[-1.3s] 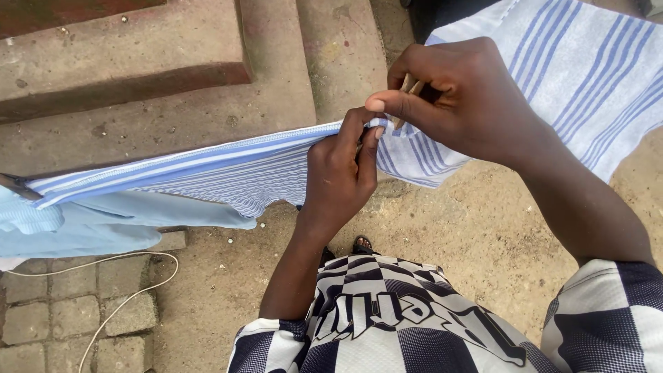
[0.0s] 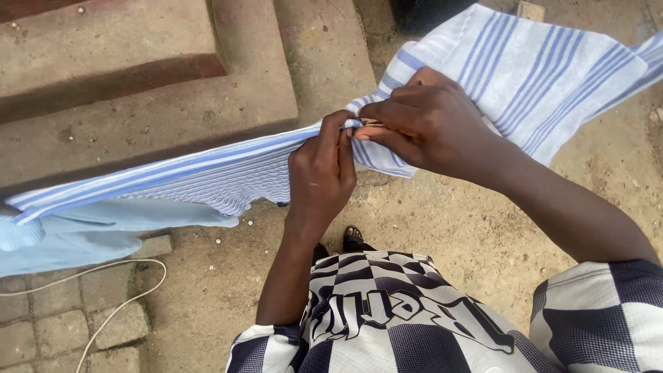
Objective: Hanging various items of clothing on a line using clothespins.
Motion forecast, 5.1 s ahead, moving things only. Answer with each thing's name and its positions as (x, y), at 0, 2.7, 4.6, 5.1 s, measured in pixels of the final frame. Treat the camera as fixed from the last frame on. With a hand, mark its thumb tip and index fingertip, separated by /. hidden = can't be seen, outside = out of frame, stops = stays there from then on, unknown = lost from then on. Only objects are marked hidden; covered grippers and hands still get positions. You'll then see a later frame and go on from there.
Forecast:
white towel with blue stripes: (513, 83) (439, 119) (432, 104) (439, 110)
wooden clothespin: (372, 123) (463, 113) stops
left hand: (344, 133)/(349, 114) outside outside outside

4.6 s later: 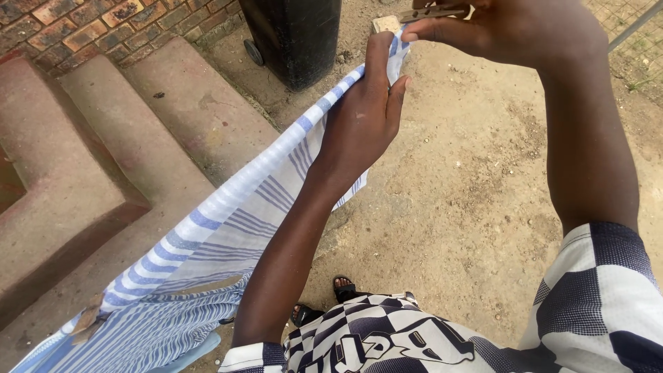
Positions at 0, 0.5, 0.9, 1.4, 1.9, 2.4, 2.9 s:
white towel with blue stripes: (249, 202) (255, 206) (259, 211) (264, 212) (292, 176) stops
wooden clothespin: (430, 13) (427, 13) (425, 12) (413, 40) hidden hidden hidden
bunch of teal and wooden clothespins: hidden hidden hidden hidden (353, 230) (261, 316) (230, 322)
left hand: (406, 80)/(391, 39) (401, 82)/(384, 44) (400, 86)/(390, 47) (396, 97)/(388, 64) (375, 223)/(372, 198) (242, 303)/(244, 296) (186, 329)/(209, 308)

